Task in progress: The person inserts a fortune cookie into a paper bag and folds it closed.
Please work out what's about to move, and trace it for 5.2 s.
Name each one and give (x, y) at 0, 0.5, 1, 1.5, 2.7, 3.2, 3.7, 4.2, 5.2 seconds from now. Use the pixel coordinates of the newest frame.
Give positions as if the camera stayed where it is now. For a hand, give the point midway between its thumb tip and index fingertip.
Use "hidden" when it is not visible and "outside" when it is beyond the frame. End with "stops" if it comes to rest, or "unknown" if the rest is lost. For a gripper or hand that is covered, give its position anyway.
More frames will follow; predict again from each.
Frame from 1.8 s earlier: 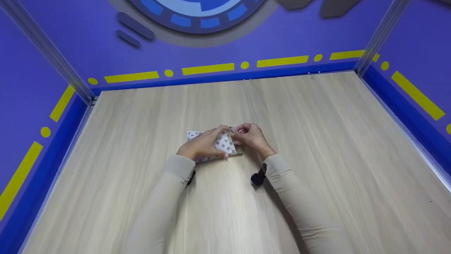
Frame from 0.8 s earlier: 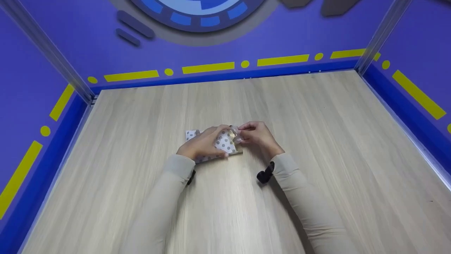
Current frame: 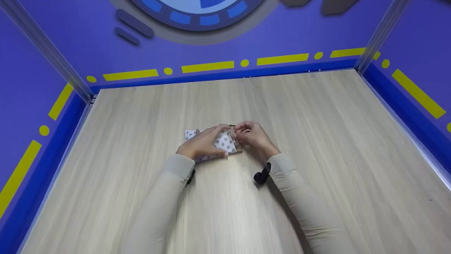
right hand: (237, 136) (235, 135) (240, 123) (244, 118) (237, 120) (240, 120) (242, 120) (240, 119) (238, 132)

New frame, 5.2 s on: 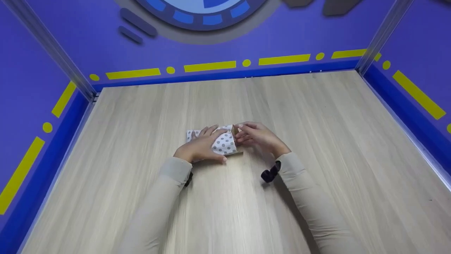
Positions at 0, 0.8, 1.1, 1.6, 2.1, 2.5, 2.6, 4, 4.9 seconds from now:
white polka-dot paper bag: hidden (217, 142) (217, 144) (219, 146) (226, 141) (232, 137) (234, 136) (238, 128) (235, 131)
right hand: (239, 131) (238, 154) (239, 149) (242, 141) (247, 125) (251, 116) (252, 116) (258, 118) (250, 119)

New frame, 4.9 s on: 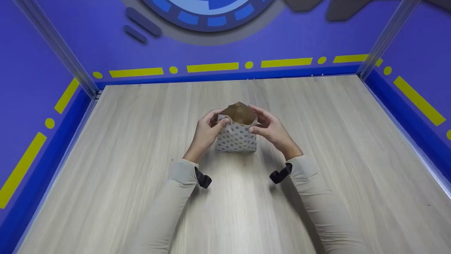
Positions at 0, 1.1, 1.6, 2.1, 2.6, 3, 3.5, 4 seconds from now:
white polka-dot paper bag: (237, 132) (236, 137) (235, 140) (235, 144) (236, 149) stops
left hand: (230, 117) (227, 121) (225, 121) (224, 121) (224, 130) stops
right hand: (252, 120) (252, 120) (251, 120) (252, 123) (255, 129) (254, 132) (253, 129) (249, 128)

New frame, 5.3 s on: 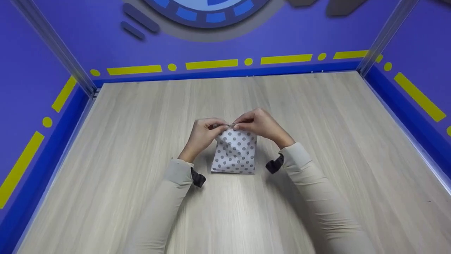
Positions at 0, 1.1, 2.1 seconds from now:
right hand: (236, 129) (249, 127) (257, 125)

